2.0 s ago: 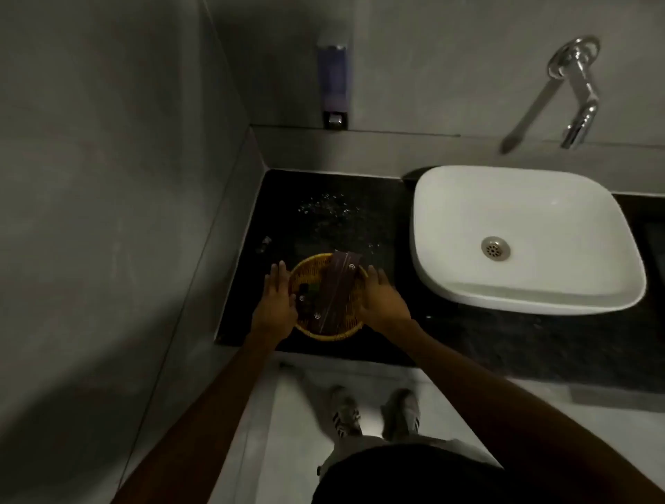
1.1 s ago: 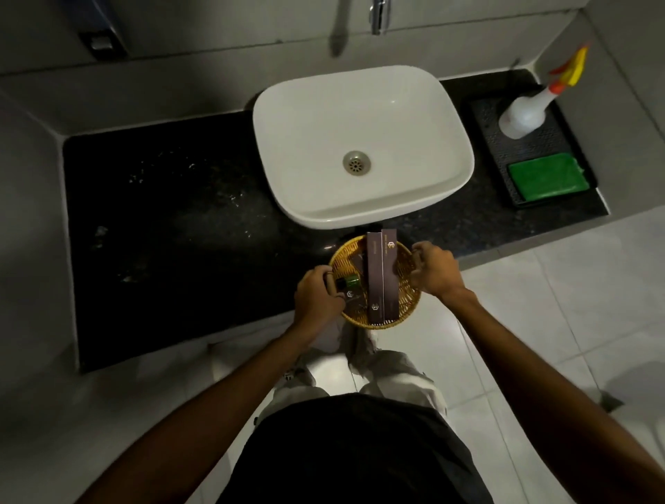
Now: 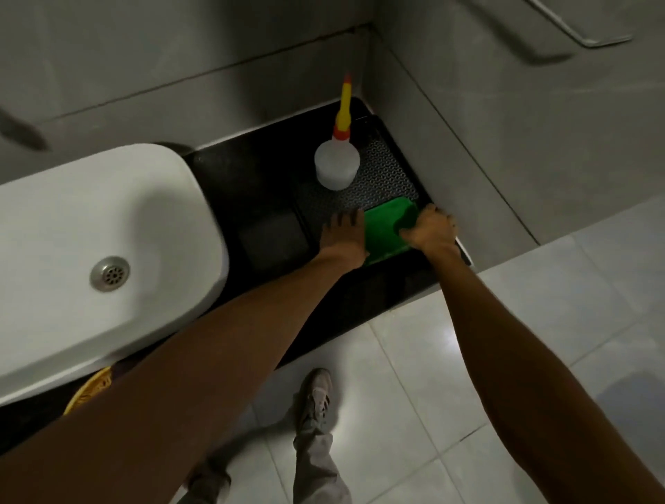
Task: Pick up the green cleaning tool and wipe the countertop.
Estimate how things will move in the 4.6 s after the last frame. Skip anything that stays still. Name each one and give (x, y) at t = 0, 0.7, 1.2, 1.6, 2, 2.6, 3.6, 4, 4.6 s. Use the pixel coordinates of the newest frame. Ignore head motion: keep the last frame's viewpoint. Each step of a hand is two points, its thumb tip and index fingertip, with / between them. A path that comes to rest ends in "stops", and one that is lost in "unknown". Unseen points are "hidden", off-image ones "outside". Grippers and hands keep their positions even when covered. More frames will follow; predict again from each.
green cleaning cloth: (388, 229) (290, 215) outside outside outside outside outside outside outside
left hand: (368, 251)/(355, 208) (270, 247)/(272, 219) outside outside outside outside outside outside outside
right hand: (400, 234)/(430, 217) (340, 210)/(311, 199) outside outside outside outside outside outside outside

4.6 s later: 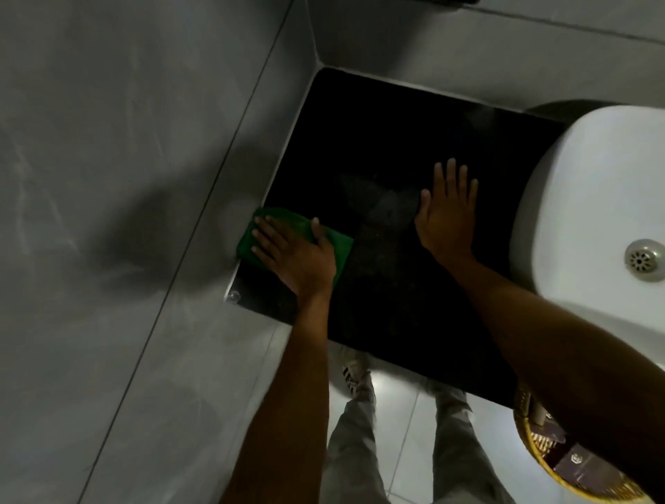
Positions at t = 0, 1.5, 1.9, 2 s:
green cleaning cloth: (295, 245) (272, 305) (414, 361) (390, 328)
left hand: (312, 225)/(269, 227) (289, 304)/(262, 278) (411, 358)/(410, 303) (376, 326)/(369, 272)

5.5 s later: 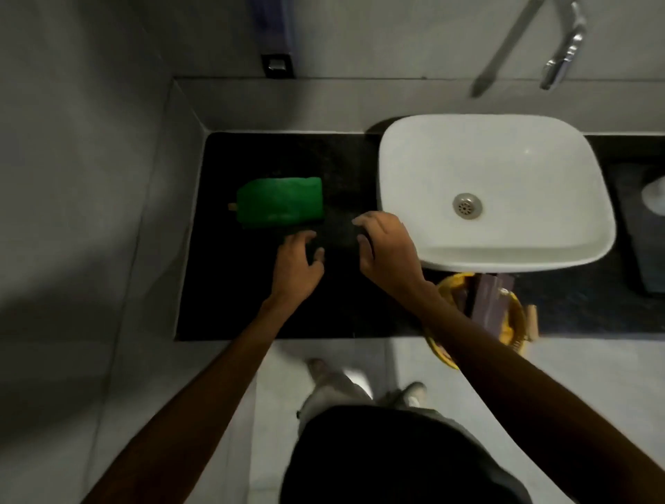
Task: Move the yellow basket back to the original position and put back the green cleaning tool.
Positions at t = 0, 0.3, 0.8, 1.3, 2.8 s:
yellow wicker basket with toiletries: (480, 317) (493, 333) (370, 323) (281, 267) hidden
green cleaning cloth: (279, 202) (279, 202) (279, 202) (279, 202) outside
left hand: (330, 258)/(321, 243) (465, 330)/(435, 299) (318, 329)/(303, 302) (257, 243)/(233, 233) outside
right hand: (370, 246)/(365, 235) (511, 307)/(516, 307) (396, 314)/(402, 304) (320, 223)/(336, 223) outside

